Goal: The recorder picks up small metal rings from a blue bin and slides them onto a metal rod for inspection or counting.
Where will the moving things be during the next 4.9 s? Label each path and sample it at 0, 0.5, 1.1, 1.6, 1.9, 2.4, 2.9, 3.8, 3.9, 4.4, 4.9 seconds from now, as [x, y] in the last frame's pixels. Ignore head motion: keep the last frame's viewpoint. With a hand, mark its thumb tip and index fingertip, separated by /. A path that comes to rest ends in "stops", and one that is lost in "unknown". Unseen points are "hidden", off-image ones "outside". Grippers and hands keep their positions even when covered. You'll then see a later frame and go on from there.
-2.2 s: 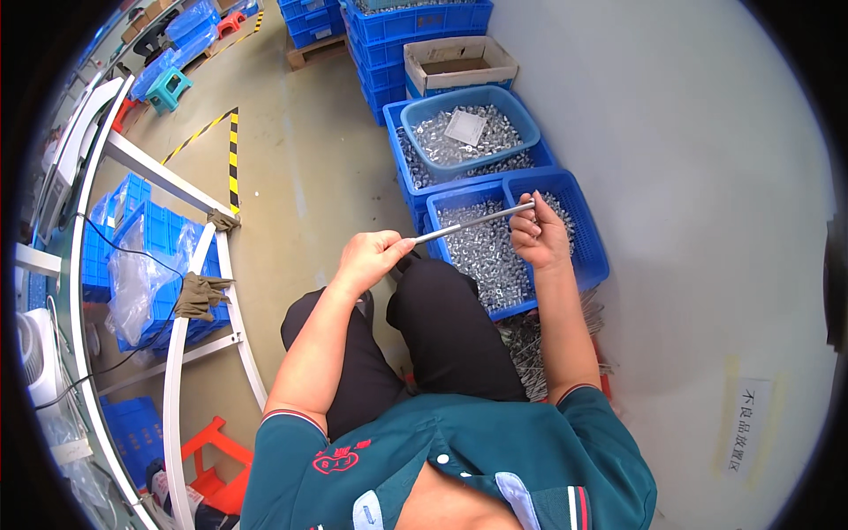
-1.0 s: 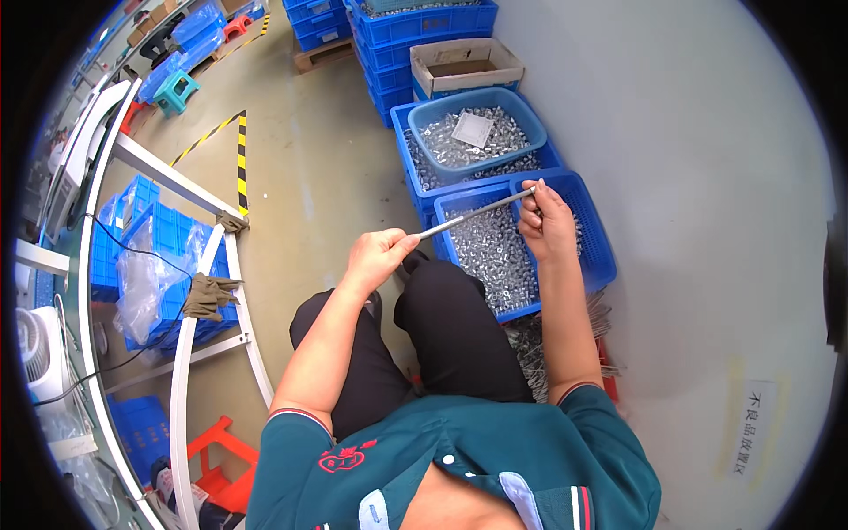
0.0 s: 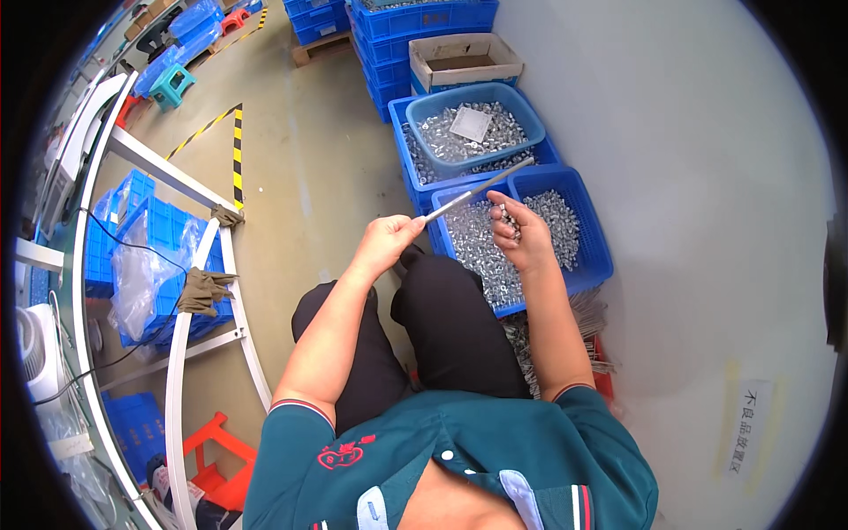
thin metal rod: [478, 189] [473, 213] [469, 220] [467, 221] [466, 213] [469, 212] [470, 210] [473, 196] [472, 191] [470, 194] [468, 218]
handful of small metal rings: [510, 220] [538, 217] [540, 220] [538, 223] [541, 215] [544, 214] [537, 215] [511, 232] [511, 236] [514, 249] [538, 225]
left hand: [421, 221]/[409, 242] [409, 236]/[394, 253] [407, 239]/[392, 253] [405, 239]/[389, 251] [404, 236]/[391, 251] [405, 237]/[393, 251] [408, 234]/[393, 251] [414, 225]/[400, 245] [414, 221]/[398, 243] [407, 224]/[391, 245] [406, 239]/[391, 254]
right hand: [509, 200]/[492, 196] [540, 189]/[530, 191] [528, 192]/[523, 201] [523, 195]/[515, 204] [541, 185]/[516, 184] [548, 183]/[529, 185] [542, 177]/[528, 173] [502, 202]/[491, 206] [507, 209]/[498, 215] [507, 229]/[500, 225] [540, 196]/[535, 195]

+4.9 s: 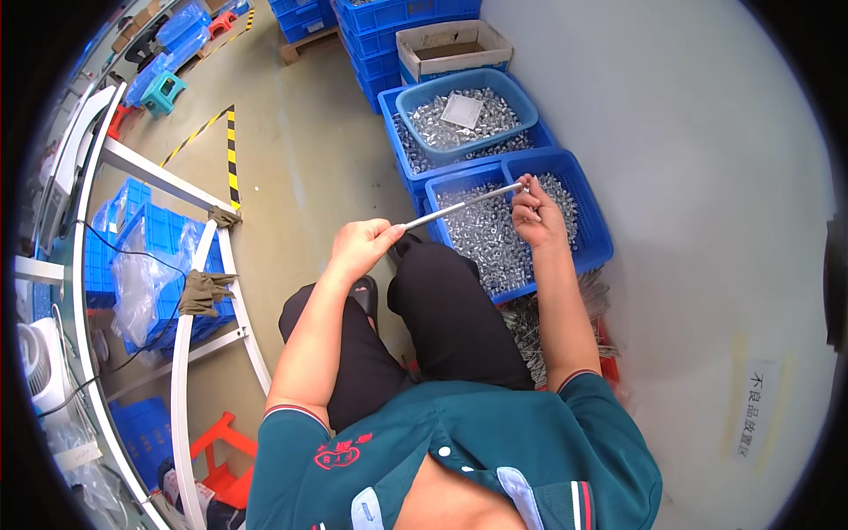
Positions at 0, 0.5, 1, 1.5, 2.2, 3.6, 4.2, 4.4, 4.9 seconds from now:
thin metal rod: [462, 204] [464, 202] [461, 206] [463, 192] [468, 197] [467, 189] [451, 179] [457, 180] [464, 195]
handful of small metal rings: [534, 208] [541, 203] [539, 198] [532, 188] [541, 188] [535, 192] [552, 177] [543, 184] [544, 189]
right hand: [535, 179]/[529, 178] [531, 171]/[527, 169] [518, 172]/[517, 170] [533, 152]/[522, 158] [536, 150]/[524, 168] [524, 158]/[518, 157] [558, 144]/[543, 152] [547, 151]/[529, 156] [546, 155]/[537, 168]

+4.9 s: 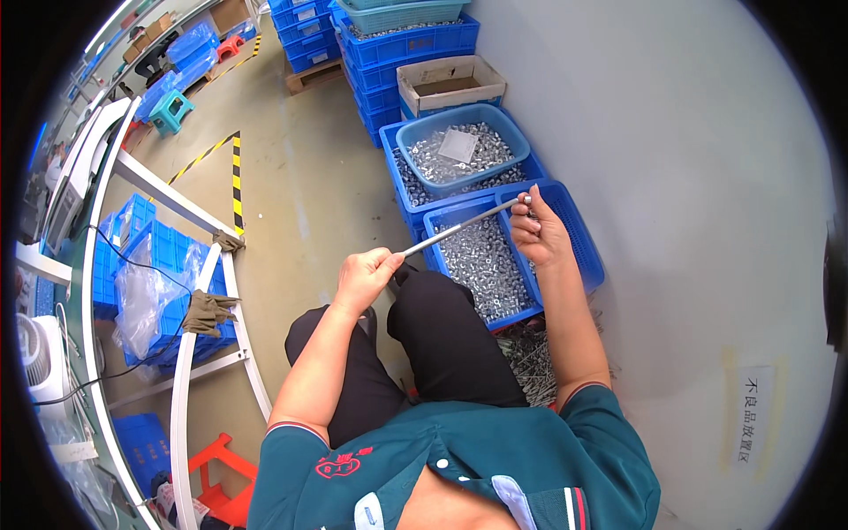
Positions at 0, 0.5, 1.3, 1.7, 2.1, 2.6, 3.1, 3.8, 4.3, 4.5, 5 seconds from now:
handful of small metal rings: [534, 219] [534, 221] [524, 219] [521, 215] [510, 226] [493, 234] [490, 250] [507, 242] [517, 235] [516, 232] [510, 236]
left hand: [400, 255]/[388, 270] [402, 257]/[390, 272] [403, 255]/[392, 272] [409, 249]/[395, 268] [414, 250]/[401, 268] [420, 250]/[412, 273] [413, 243]/[400, 269] [402, 256]/[391, 277] [398, 261]/[387, 275] [399, 260]/[389, 274] [409, 258]/[400, 280]
right hand: [536, 187]/[527, 199] [532, 189]/[527, 201] [522, 187]/[506, 194] [518, 179]/[506, 189] [512, 188]/[499, 195] [493, 205]/[479, 208] [488, 222]/[474, 229] [513, 216]/[498, 223] [503, 205]/[498, 213] [508, 200]/[499, 207] [500, 208]/[489, 210]

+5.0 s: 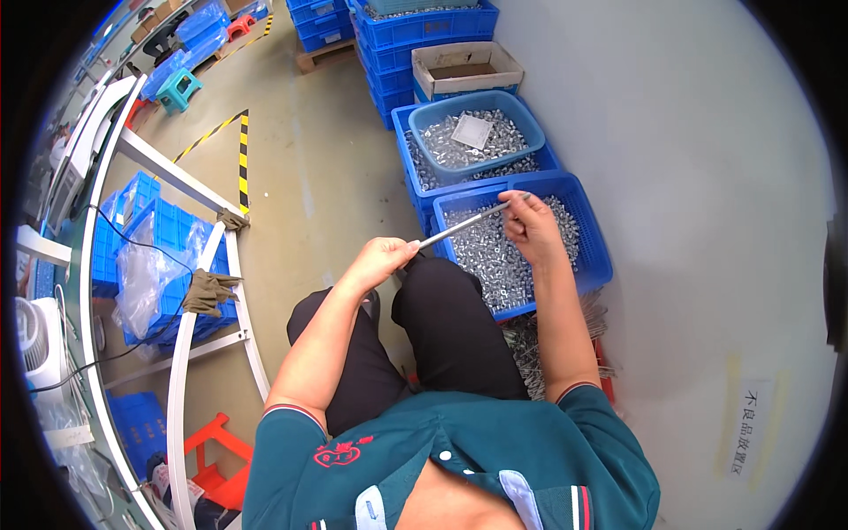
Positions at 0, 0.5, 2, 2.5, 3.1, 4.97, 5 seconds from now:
thin metal rod: [473, 220] [470, 209] [472, 221] [470, 226] [466, 215] [465, 203] [465, 203]
handful of small metal rings: [522, 227] [514, 231] [536, 226] [532, 229] [520, 236] [501, 263] [503, 262]
right hand: [513, 197]/[502, 198] [509, 208]/[498, 205] [542, 193]/[526, 200] [511, 204]/[504, 208] [517, 213]/[508, 216] [500, 241]/[495, 244] [500, 242]/[495, 245]

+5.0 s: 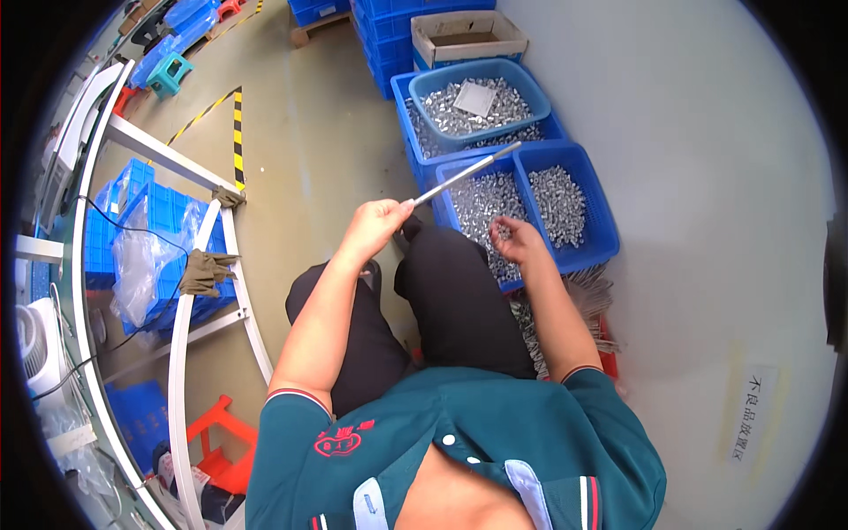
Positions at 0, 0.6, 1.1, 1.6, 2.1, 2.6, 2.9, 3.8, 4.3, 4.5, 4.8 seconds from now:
thin metal rod: [466, 172] [473, 198] [472, 195] [467, 193] [472, 197] [470, 191] [468, 184] [472, 195] [472, 190] stops
handful of small metal rings: [505, 233] [535, 203] [522, 209] [527, 211] [542, 205] [529, 197] [505, 205] [542, 200] [533, 200] [527, 201] [525, 214]
right hand: [501, 213]/[496, 216] [542, 177]/[532, 183] [508, 177]/[503, 179] [523, 181]/[516, 187] [540, 175]/[530, 176] [530, 167]/[511, 167] [505, 184]/[493, 181] [538, 171]/[528, 168] [536, 167]/[519, 165] [530, 170]/[508, 166] [520, 187]/[511, 192]

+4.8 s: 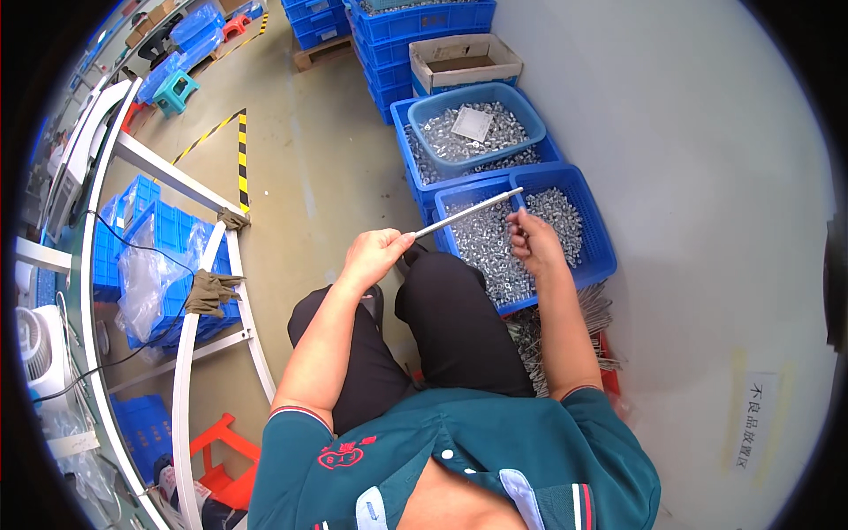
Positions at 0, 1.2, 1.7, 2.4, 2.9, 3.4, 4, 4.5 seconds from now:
handful of small metal rings: [525, 237] [536, 225] [530, 223] [508, 233] [535, 223] [532, 221] [505, 246] [531, 232]
right hand: [519, 210]/[511, 215] [533, 193]/[526, 195] [530, 189]/[519, 192] [509, 219]/[504, 214] [537, 196]/[526, 196] [527, 195]/[521, 196] [502, 228]/[496, 224] [536, 206]/[525, 210]

